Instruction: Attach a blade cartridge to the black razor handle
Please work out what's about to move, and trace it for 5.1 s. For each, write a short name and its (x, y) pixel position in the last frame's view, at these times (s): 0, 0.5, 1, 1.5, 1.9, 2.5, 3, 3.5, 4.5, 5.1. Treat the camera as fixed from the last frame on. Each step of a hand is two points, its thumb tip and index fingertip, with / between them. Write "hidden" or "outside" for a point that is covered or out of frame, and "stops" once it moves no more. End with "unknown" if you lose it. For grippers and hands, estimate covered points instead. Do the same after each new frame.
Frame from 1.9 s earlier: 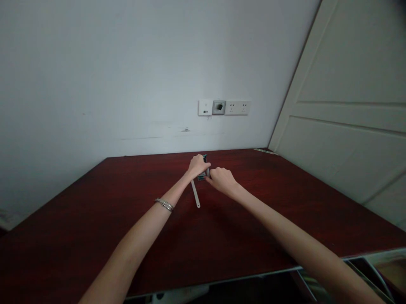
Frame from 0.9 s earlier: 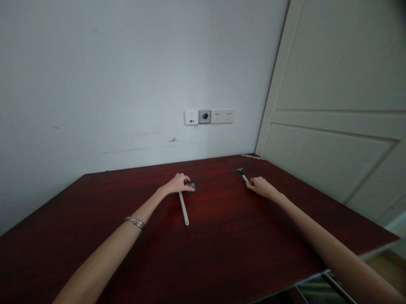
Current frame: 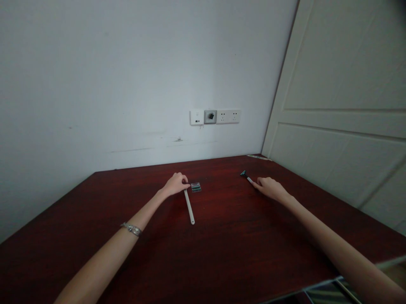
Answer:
white toothbrush: (189, 206) (189, 207) (189, 207) (200, 185) (217, 178) (267, 184) (263, 184) (259, 185) stops
clear blade cartridge case: (196, 187) (196, 187) (196, 187) (196, 187) (196, 187) (196, 187) (196, 188) (208, 186) (262, 173) (264, 177)
left hand: (190, 186)/(188, 185) (190, 200)/(184, 199) (191, 201)/(188, 200) (201, 183)/(198, 187) (214, 174)/(209, 180) (198, 195)/(194, 187) (195, 194)/(193, 187) (206, 193)/(204, 186) (208, 188)/(205, 179) (187, 184)/(186, 178)
right hand: (251, 182)/(259, 189) (221, 190)/(228, 195) (215, 202)/(221, 206) (200, 201)/(208, 204) (219, 190)/(224, 194) (267, 188)/(277, 196) (263, 189)/(270, 195) (249, 188)/(251, 187) (263, 179)/(257, 171) (271, 182)/(260, 176)

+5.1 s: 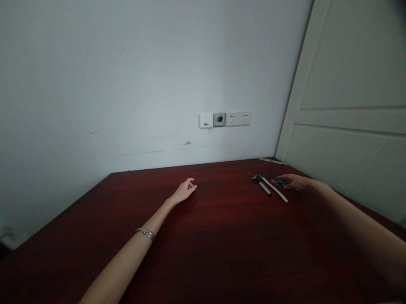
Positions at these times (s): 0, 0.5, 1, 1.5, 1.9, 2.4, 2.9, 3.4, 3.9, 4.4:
black and silver razor handle: (265, 187) (265, 187) (265, 187) (265, 187) (265, 187) (265, 187) (261, 185) (255, 182) (208, 177) (199, 181)
razor blade cartridge: (254, 177) (254, 177) (254, 177) (254, 177) (254, 177) (254, 177) (254, 178) (248, 172) (205, 163) (195, 166)
left hand: (196, 186)/(195, 181) (180, 190)/(180, 185) (179, 191)/(178, 187) (179, 191)/(179, 187) (179, 191)/(179, 187) (179, 190)/(179, 187) (178, 190)/(179, 187) (178, 191)/(179, 187) (201, 175)/(201, 178) (199, 174)/(200, 179)
right hand: (286, 188)/(274, 181) (237, 175)/(231, 172) (205, 189)/(206, 183) (208, 189)/(207, 185) (209, 189)/(207, 185) (239, 175)/(236, 171) (262, 187)/(263, 186) (255, 183)/(255, 183) (209, 179)/(208, 177) (199, 182)/(199, 180)

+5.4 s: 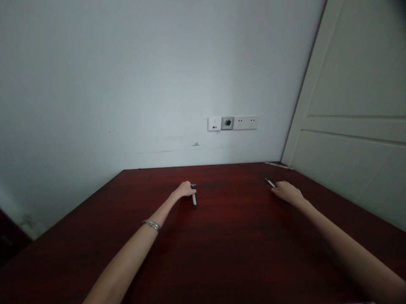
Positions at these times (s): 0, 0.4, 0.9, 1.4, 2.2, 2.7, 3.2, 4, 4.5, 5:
white toothbrush: (275, 187) (275, 187) (272, 188) (222, 200) (210, 201) stops
clear blade cartridge case: (285, 187) (285, 187) (285, 187) (285, 187) (285, 187) (284, 186) (283, 184) (228, 188) (219, 189) (219, 191)
left hand: (194, 191)/(190, 196) (196, 193)/(191, 196) (198, 191)/(191, 195) (197, 192)/(192, 196) (198, 193)/(193, 195) (197, 193)/(193, 195) (198, 191)/(193, 195) (195, 188)/(192, 196) (194, 189)/(191, 196) (184, 187)/(185, 193)
right hand: (272, 188)/(276, 191) (276, 190)/(277, 191) (269, 189)/(271, 191) (221, 198)/(221, 199) (207, 201)/(210, 201) (260, 181)/(262, 176) (282, 187)/(286, 187) (227, 193)/(229, 188) (215, 194)/(220, 190) (226, 184)/(225, 187)

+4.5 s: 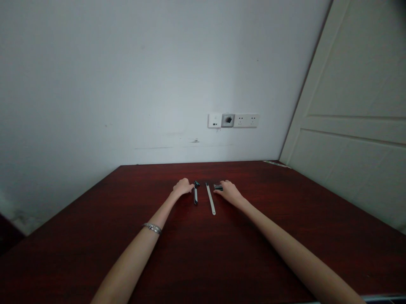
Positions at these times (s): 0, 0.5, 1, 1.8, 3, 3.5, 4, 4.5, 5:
black and silver razor handle: (195, 194) (195, 194) (195, 194) (196, 195) (209, 185) (211, 187) (212, 186) (208, 194) (207, 198)
razor blade cartridge: (197, 183) (197, 183) (197, 183) (197, 184) (211, 169) (213, 172) (212, 171) (205, 180) (202, 184)
left hand: (193, 186)/(190, 193) (184, 184)/(184, 190) (184, 185)/(184, 190) (199, 193)/(193, 196) (211, 183)/(207, 190) (212, 185)/(208, 192) (199, 175)/(199, 182) (194, 167)/(207, 175) (197, 170)/(213, 176)
right hand: (215, 191)/(220, 187) (226, 182)/(224, 184) (227, 187)/(224, 185) (227, 187)/(224, 185) (213, 180)/(209, 180) (212, 181)/(210, 181) (211, 180)/(212, 182) (208, 181)/(205, 190) (204, 184)/(204, 196)

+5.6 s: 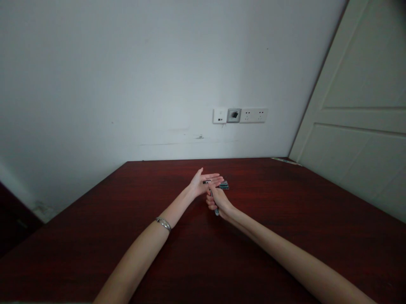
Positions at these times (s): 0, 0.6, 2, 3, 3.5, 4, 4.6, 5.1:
black and silver razor handle: (211, 194) (215, 193) (214, 192) (217, 190) (222, 187) (222, 188) (220, 180) (217, 178)
razor blade cartridge: (207, 182) (211, 177) (210, 178) (207, 176) (199, 184) (199, 185) stops
left hand: (204, 169)/(219, 175) (205, 172)/(213, 174) (205, 180)/(211, 172) (205, 178)/(207, 173) (202, 188)/(204, 179) (201, 190)/(205, 180) (206, 183)/(209, 182) (218, 193)/(219, 190)
right hand: (207, 181)/(210, 193) (211, 178)/(213, 190) (211, 179)/(211, 192) (215, 177)/(213, 188) (220, 174)/(218, 182) (219, 176)/(218, 182) (220, 174)/(216, 173) (217, 176)/(218, 175)

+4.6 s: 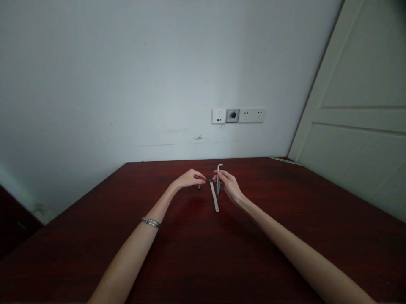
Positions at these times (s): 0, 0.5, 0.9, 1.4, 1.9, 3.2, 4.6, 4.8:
black and silver razor handle: (218, 180) (216, 178) (206, 173) (203, 173) (200, 175) (201, 179) stops
white toothbrush: (214, 196) (214, 196) (214, 196) (216, 196) (222, 184) (223, 171) (226, 171) (220, 172)
left hand: (205, 183)/(207, 181) (216, 192)/(217, 190) (212, 181)/(212, 182) (208, 180)/(207, 179) (203, 180)/(202, 177) (204, 182)/(208, 180) stops
right hand: (218, 173)/(215, 173) (215, 176)/(216, 175) (216, 182)/(215, 180) (214, 195)/(214, 188) (220, 184)/(216, 177) (231, 176)/(216, 169) (232, 176)/(219, 169) (229, 177)/(215, 170)

